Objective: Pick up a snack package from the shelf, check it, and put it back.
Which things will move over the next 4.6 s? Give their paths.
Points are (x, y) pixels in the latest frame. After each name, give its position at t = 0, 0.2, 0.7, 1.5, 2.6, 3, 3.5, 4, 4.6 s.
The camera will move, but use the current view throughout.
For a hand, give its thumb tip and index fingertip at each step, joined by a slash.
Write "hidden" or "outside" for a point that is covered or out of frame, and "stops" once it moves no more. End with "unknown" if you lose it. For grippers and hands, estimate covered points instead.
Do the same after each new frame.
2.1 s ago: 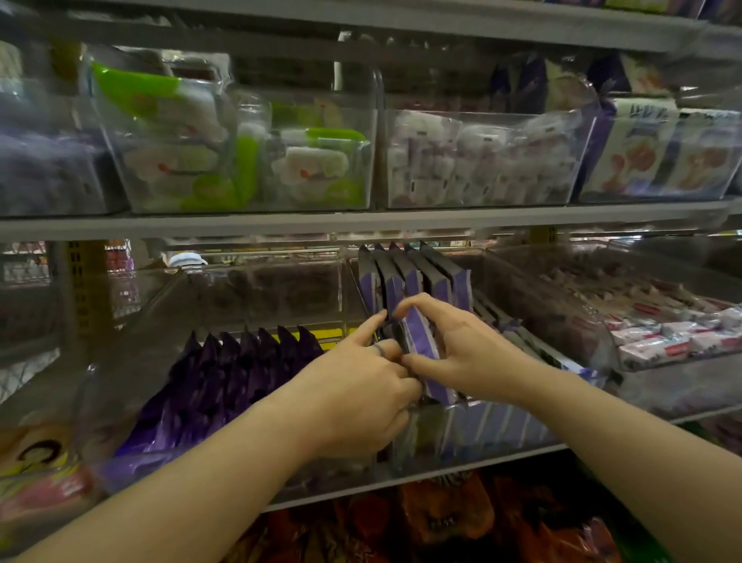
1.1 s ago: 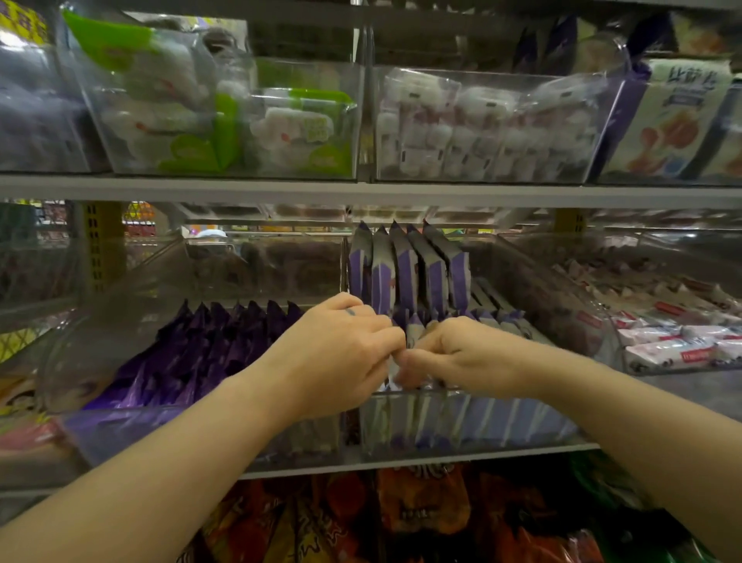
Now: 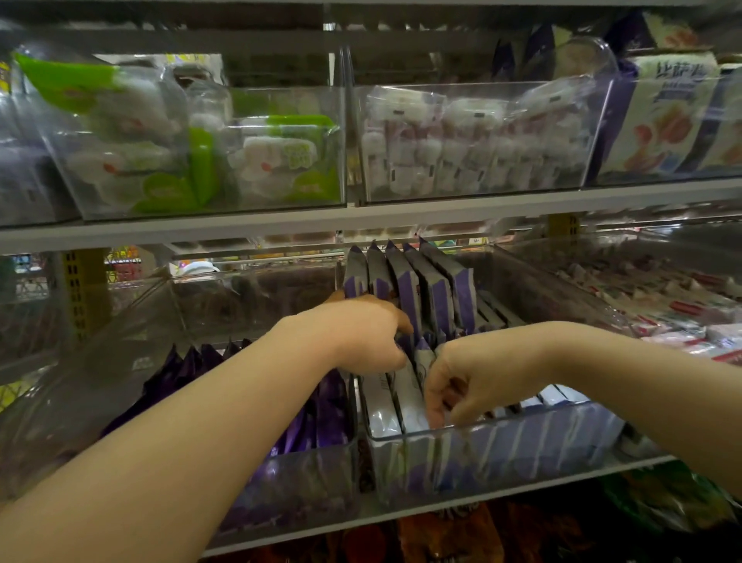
purple and white seaweed roll packet: (441, 418) (442, 419) (444, 392) (517, 354) outside outside (445, 542) (476, 467) (467, 350)
left hand: (405, 350)/(416, 326) (402, 337)/(417, 317) (405, 365)/(419, 366) (389, 371)/(413, 383) (440, 482)/(441, 457) (420, 474)/(433, 466) (376, 429)/(402, 429) (424, 538)/(435, 493) (420, 414)/(419, 346)
right hand: (439, 420)/(428, 429) (436, 409)/(430, 417) (440, 358)/(438, 365) (557, 323)/(554, 330) (489, 502)/(464, 465) (491, 466)/(451, 480) (465, 543)/(428, 511) (499, 446)/(457, 439) (483, 333)/(447, 336)

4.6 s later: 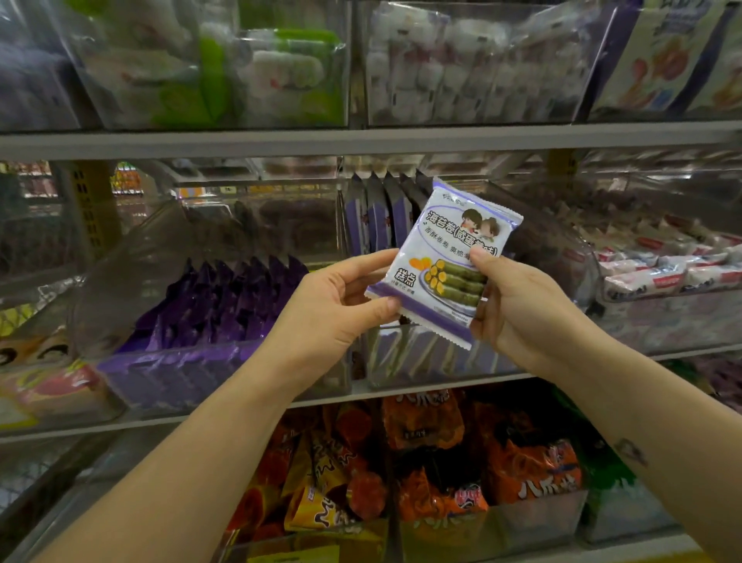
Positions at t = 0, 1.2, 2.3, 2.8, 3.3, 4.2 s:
purple and white seaweed roll packet: (446, 261) (460, 236) (464, 300) (461, 322) (461, 303) (414, 277)
left hand: (403, 305)/(406, 254) (445, 282)/(434, 249) (451, 320)/(428, 231) (429, 270)/(422, 280) (486, 336)/(439, 230) (437, 242)/(426, 250)
right hand: (462, 250)/(432, 254) (474, 247)/(449, 239) (470, 275)/(469, 247) (463, 305)/(445, 263) (498, 260)/(471, 237) (431, 322)/(411, 323)

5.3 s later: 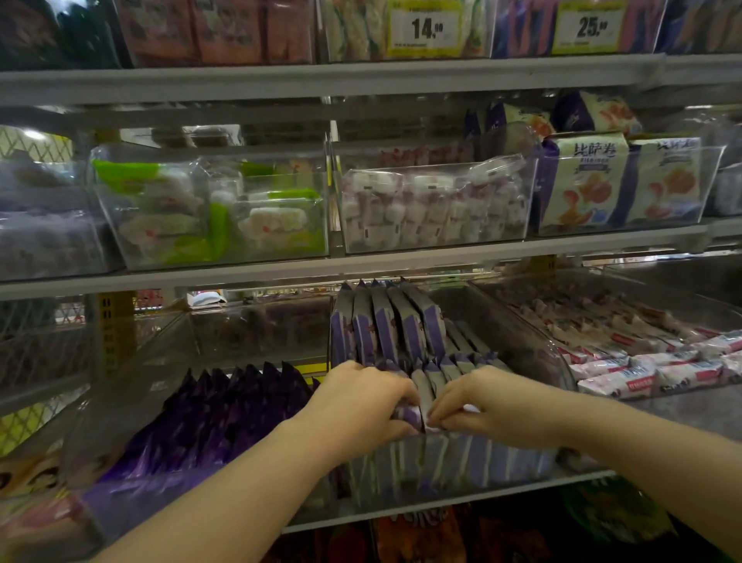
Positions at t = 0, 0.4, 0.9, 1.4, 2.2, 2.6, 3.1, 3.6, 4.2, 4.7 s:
purple and white seaweed roll packet: (431, 424) (431, 424) (424, 416) (431, 402) (507, 482) outside outside outside outside outside
left hand: (425, 419)/(429, 387) (417, 412)/(405, 421) (412, 412)/(401, 424) (414, 411)/(412, 418) (400, 442)/(403, 475) outside outside outside outside outside
right hand: (434, 417)/(414, 420) (427, 421)/(410, 429) (429, 420)/(406, 421) (404, 397)/(408, 381) (538, 458)/(533, 442) outside outside outside outside outside

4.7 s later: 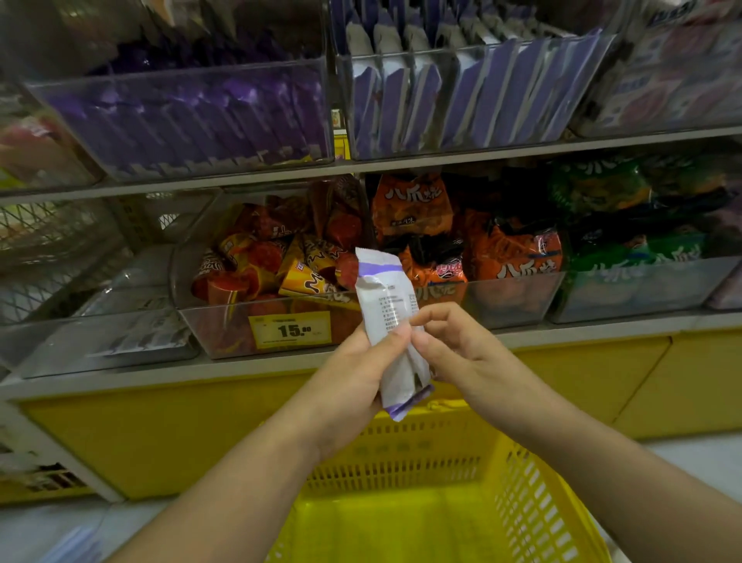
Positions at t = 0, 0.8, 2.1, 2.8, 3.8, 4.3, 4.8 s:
purple and white seaweed roll packet: (393, 332) (387, 300) (401, 305) (396, 332) outside outside outside
left hand: (414, 322)/(414, 301) (374, 314)/(365, 266) (420, 336)/(403, 284) (369, 309)/(390, 310) outside outside outside
right hand: (410, 335)/(402, 324) (449, 350)/(423, 301) (420, 341)/(414, 288) (406, 372)/(390, 321) (515, 20)/outside outside outside

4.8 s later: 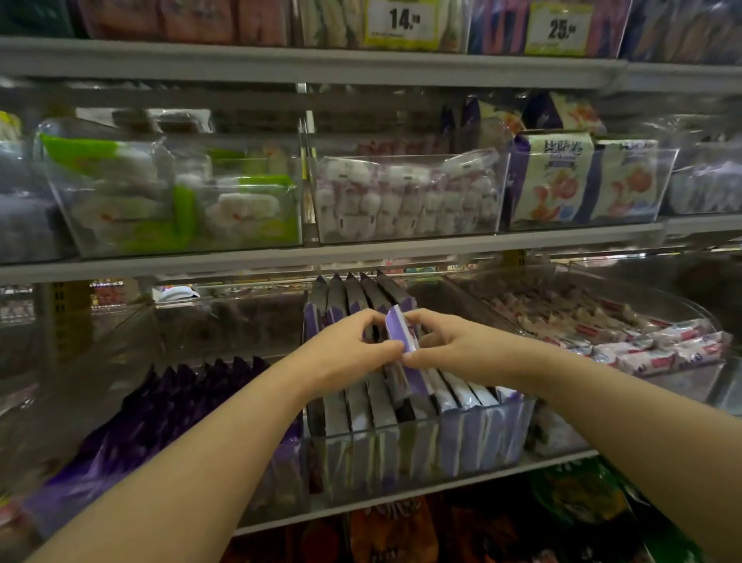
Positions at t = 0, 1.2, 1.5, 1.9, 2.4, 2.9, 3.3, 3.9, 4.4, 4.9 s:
purple and white seaweed roll packet: (403, 358) (397, 409) (397, 412) (408, 412) stops
purple and white seaweed roll packet: (422, 425) hidden hidden (423, 389) (446, 357) outside outside outside outside outside
left hand: (413, 348)/(400, 325) (398, 401)/(395, 375) (402, 409)/(388, 386) (404, 400)/(394, 385) (397, 397)/(399, 393) outside outside outside outside outside
right hand: (395, 359)/(383, 327) (431, 428)/(423, 428) (418, 432)/(432, 435) (401, 383)/(413, 374) (432, 297)/(440, 295) outside outside outside outside outside

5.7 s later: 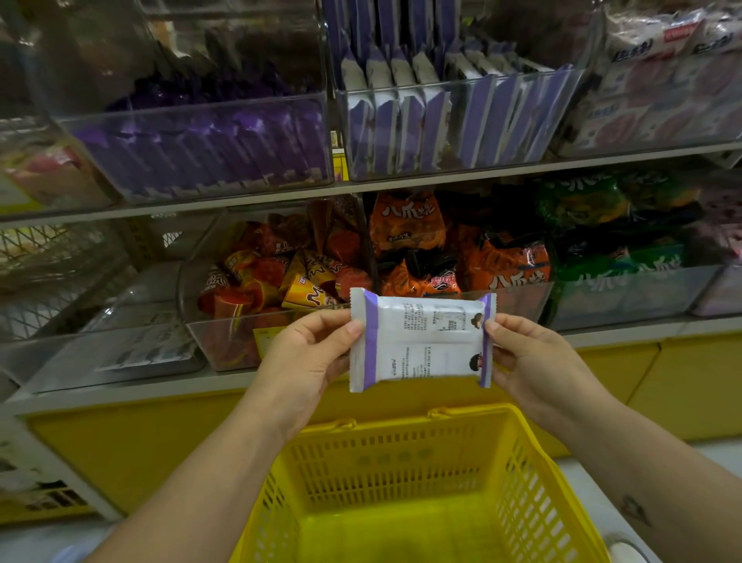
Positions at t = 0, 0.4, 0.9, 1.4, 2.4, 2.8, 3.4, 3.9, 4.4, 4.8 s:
purple and white seaweed roll packet: (422, 339) (392, 350) (417, 407) (421, 370) (431, 365) (440, 363) (446, 281) outside (475, 20) (462, 53)
left hand: (356, 327)/(366, 315) (342, 314)/(358, 297) (374, 328)/(397, 321) (391, 333)/(371, 268) (407, 362)/(381, 281) (429, 368)/(393, 294) (411, 285)/(409, 247) (442, 57)/(444, 46) (458, 98)/(446, 110) (456, 101)/(451, 104)
right hand: (483, 323)/(471, 322) (458, 330)/(451, 310) (420, 405)/(373, 410) (406, 338)/(373, 356) (419, 337)/(385, 351) (429, 329)/(398, 351) (468, 312)/(471, 236) outside outside (441, 16)/(452, 26)

